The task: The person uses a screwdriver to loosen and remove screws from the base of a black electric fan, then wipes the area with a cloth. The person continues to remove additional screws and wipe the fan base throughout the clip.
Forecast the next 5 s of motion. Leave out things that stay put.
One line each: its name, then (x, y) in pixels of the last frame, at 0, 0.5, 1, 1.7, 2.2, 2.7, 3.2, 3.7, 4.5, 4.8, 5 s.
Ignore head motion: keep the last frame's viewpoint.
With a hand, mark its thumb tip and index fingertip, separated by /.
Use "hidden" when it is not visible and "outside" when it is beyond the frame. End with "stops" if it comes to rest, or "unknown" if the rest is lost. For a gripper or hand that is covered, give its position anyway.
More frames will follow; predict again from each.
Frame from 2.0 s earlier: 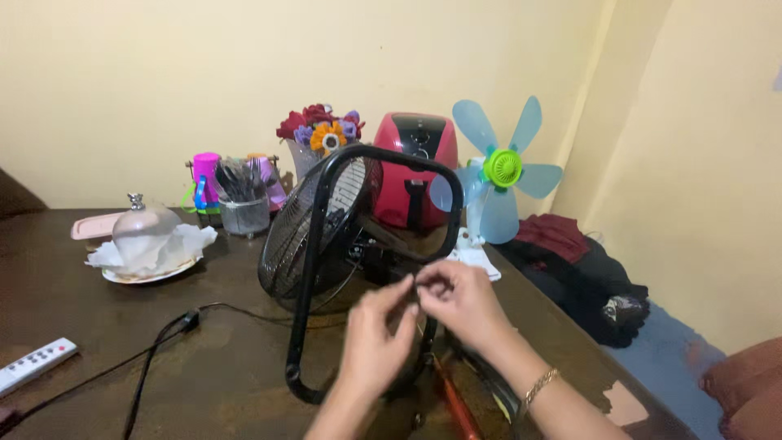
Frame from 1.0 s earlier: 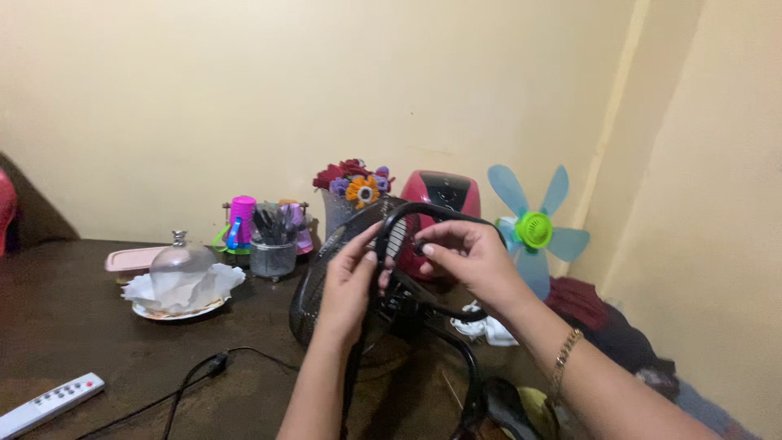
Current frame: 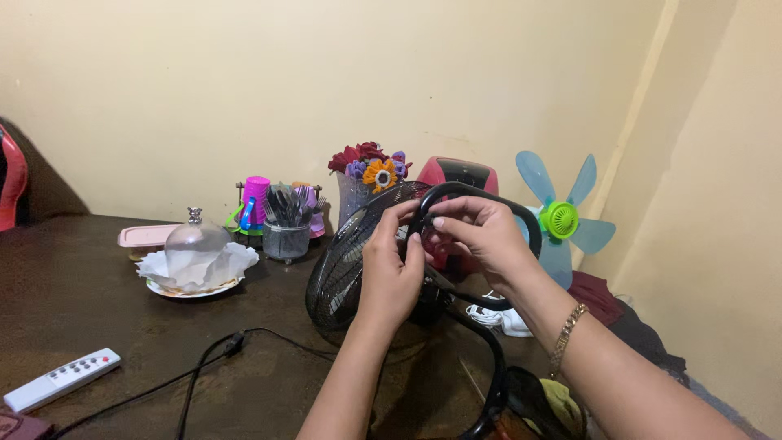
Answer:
orange-handled screwdriver: (494, 414) (494, 414) (494, 414) (525, 414) (652, 272) (594, 252) (561, 233) (555, 232) (552, 243) (553, 234) (553, 234)
small black rubber foot with screw: (428, 224) (423, 221) (416, 218) (413, 221) (410, 218) (414, 218) (409, 217) stops
left hand: (414, 234)/(416, 203) (418, 227)/(420, 213) (413, 222)/(402, 211) (407, 223)/(410, 214) (407, 222)/(409, 211) stops
right hand: (441, 221)/(435, 211) (433, 222)/(433, 219) (512, 396)/(523, 387) (547, 437)/(548, 427) (727, 314)/(682, 271) (675, 275)/(645, 255) (650, 268)/(589, 227) (650, 266)/(581, 226) (669, 292)/(567, 235) (650, 267)/(581, 223) (652, 271)/(587, 225)

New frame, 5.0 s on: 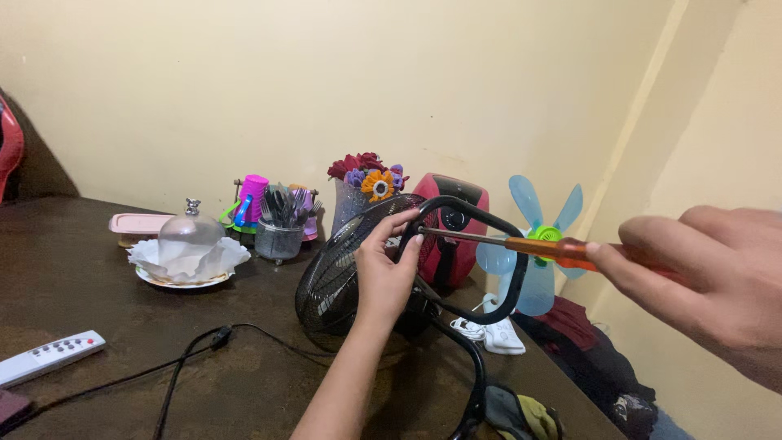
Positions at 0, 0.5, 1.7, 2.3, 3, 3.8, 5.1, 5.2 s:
orange-handled screwdriver: (556, 249) (560, 248) (559, 244) (564, 227) (557, 238) (546, 263) (553, 261) (550, 270)
left hand: (417, 238)/(416, 212) (416, 235)/(416, 216) (415, 236)/(414, 222) (420, 237)/(414, 225) (417, 237)/(414, 225) (403, 225)/(417, 240) stops
right hand: (643, 291)/(587, 244) (670, 277)/(621, 243) (641, 288)/(609, 230) (652, 216)/(655, 216) (644, 278)/(636, 229) (667, 326)/(628, 258) (660, 292)/(608, 259) (650, 303)/(599, 274)

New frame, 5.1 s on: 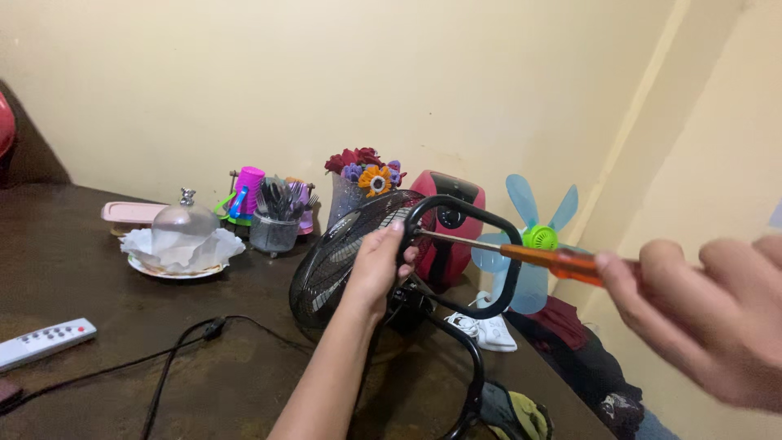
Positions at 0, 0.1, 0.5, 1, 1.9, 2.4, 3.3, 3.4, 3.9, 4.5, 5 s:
orange-handled screwdriver: (550, 259) (547, 267) (547, 250) (543, 256) (553, 235) (554, 255) (555, 268) (557, 267) (553, 261) (556, 219) (551, 265)
left hand: (401, 222)/(415, 238) (403, 224)/(415, 240) (401, 226)/(415, 241) (401, 222)/(411, 242) (405, 224)/(420, 241) (404, 225)/(417, 243) (410, 230)/(419, 245) (409, 232)/(417, 246) (407, 228)/(418, 246) (416, 250)/(413, 211) (418, 237)/(418, 222)
right hand: (654, 292)/(604, 258) (645, 302)/(595, 272) (622, 292)/(597, 236) (614, 300)/(573, 252) (646, 256)/(648, 231) (649, 275)/(634, 249) (637, 298)/(622, 242) (644, 291)/(633, 239) (641, 310)/(582, 262) (652, 250)/(610, 203) (654, 333)/(612, 273)

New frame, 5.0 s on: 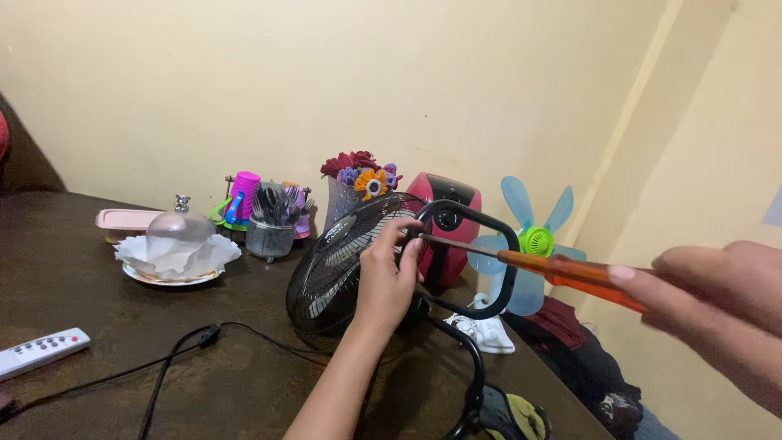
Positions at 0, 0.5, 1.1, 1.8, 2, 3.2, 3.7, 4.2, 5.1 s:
orange-handled screwdriver: (550, 268) (564, 268) (564, 254) (559, 278) (558, 259) (561, 242) (557, 240) (578, 249) (580, 276)
left hand: (416, 240)/(416, 225) (417, 243)/(418, 223) (415, 242)/(416, 219) (420, 248)/(400, 212) (419, 253)/(402, 217) (422, 249)/(420, 229) (425, 249)/(425, 230) (426, 249)/(408, 224) (418, 236)/(425, 248)
right hand: (654, 335)/(611, 275) (659, 324)/(652, 255) (667, 293)/(662, 246) (660, 333)/(628, 271) (618, 277)/(627, 266) (626, 259)/(610, 222) (656, 273)/(586, 252) (674, 290)/(654, 234) (666, 306)/(635, 255)

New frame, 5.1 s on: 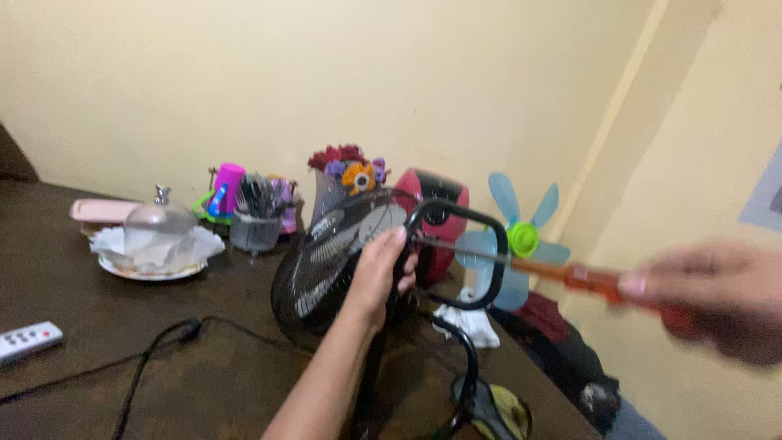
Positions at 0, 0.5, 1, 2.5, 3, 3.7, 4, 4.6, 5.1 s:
orange-handled screwdriver: (562, 274) (558, 272) (562, 263) (556, 267) (556, 282) (555, 271) (555, 280) (557, 242) (551, 265)
right hand: (643, 304)/(614, 254) (647, 311)/(581, 287) (651, 293)/(624, 243) (672, 297)/(588, 285) (641, 307)/(610, 261) (653, 313)/(574, 284) (668, 338)/(599, 279) (662, 276)/(606, 232) (649, 307)/(573, 286)

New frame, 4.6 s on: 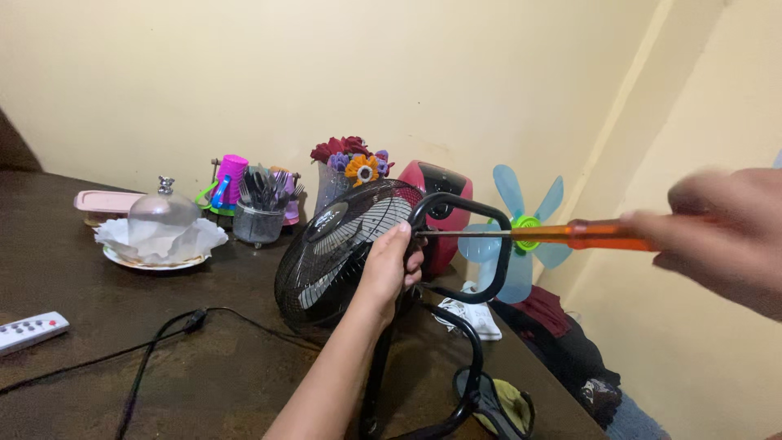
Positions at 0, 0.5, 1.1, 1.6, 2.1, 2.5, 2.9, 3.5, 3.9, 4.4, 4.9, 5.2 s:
orange-handled screwdriver: (563, 235) (557, 257) (566, 269) (559, 245) (556, 254) (553, 269) (546, 276) (552, 257) (549, 271) (547, 259) (547, 285) (542, 247)
left hand: (405, 224)/(421, 242) (406, 225)/(421, 244) (404, 224)/(419, 246) (407, 227)/(418, 246) (403, 226)/(414, 244) (403, 226)/(416, 246) (403, 226)/(417, 245) (386, 217)/(420, 241) (391, 219)/(417, 253) (386, 216)/(419, 246) (397, 219)/(419, 249) (385, 216)/(419, 246)
right hand: (669, 269)/(613, 225) (656, 299)/(579, 278) (648, 296)/(633, 265) (680, 277)/(587, 265) (648, 290)/(578, 271) (648, 305)/(618, 249) (649, 324)/(585, 290) (647, 296)/(590, 242) (641, 329)/(582, 280) (639, 311)/(569, 278) (603, 308)/(566, 271) (624, 288)/(558, 237)

